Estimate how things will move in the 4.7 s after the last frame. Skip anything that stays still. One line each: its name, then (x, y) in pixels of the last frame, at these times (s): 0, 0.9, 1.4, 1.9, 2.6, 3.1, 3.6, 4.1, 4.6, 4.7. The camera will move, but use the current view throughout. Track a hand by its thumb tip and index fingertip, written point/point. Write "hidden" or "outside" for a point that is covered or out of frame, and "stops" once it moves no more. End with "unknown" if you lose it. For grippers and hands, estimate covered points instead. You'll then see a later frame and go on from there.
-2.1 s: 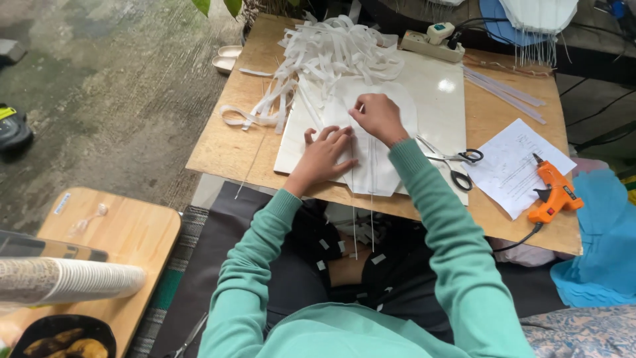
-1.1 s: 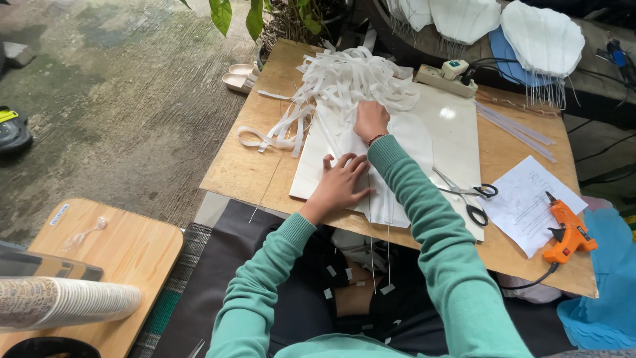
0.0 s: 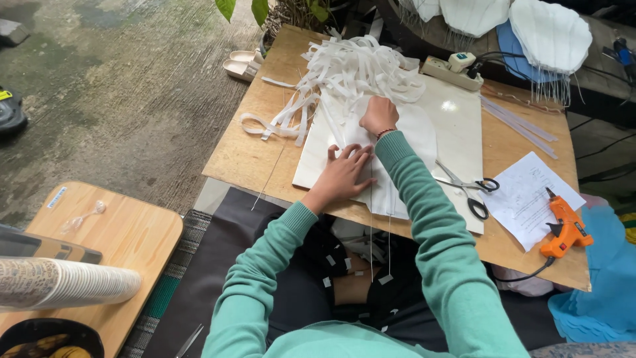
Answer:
thin white floral wire: (372, 197) (398, 185) (392, 191) (392, 193) (390, 202) (383, 197) (379, 197) (370, 192) (375, 195) (374, 196)
left hand: (374, 182)/(371, 157) (402, 183)/(401, 174) (397, 193)/(395, 183) (397, 195)/(397, 186) (394, 204)/(394, 199) (387, 188)/(386, 182) (379, 142)/(377, 137) (365, 137)/(369, 133) stops
right hand: (366, 121)/(372, 115) (415, 143)/(411, 133) (405, 145)/(404, 139) (404, 149)/(404, 141) (400, 156)/(397, 151) (399, 153)/(400, 140) (379, 238)/(376, 231) (370, 253)/(367, 250) (376, 255)/(374, 252) (377, 255)/(374, 250)

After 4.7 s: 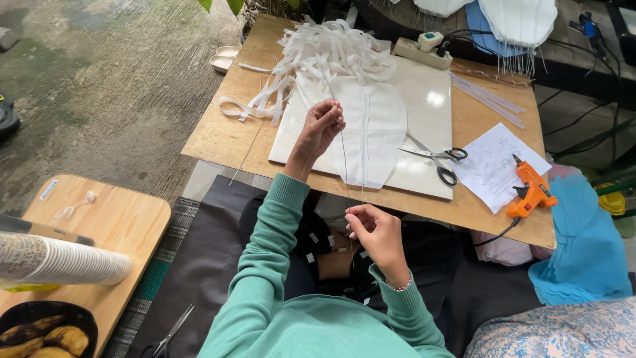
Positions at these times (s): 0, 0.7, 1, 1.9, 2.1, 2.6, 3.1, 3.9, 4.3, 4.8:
thin white floral wire: (346, 163) (349, 166) (349, 165) (352, 167) (355, 172) (351, 169) (347, 165) (347, 167) (350, 170) (355, 175)
left hand: (336, 108)/(338, 106) (343, 118)/(346, 114) (344, 118)/(347, 114) (349, 124)/(353, 117) (350, 129)/(349, 120) (346, 142)/(347, 127) (347, 145)/(347, 129) (348, 146)/(349, 129) (346, 139)/(349, 118) (342, 101)/(349, 95)
right hand: (348, 217)/(346, 213) (349, 218)/(349, 216) (349, 220)/(349, 216) (353, 221)/(353, 216) (357, 216)/(355, 212) (352, 204)/(350, 202) (346, 206)/(347, 204) (347, 208)/(347, 208) (352, 206)/(353, 200) (358, 225)/(357, 213)

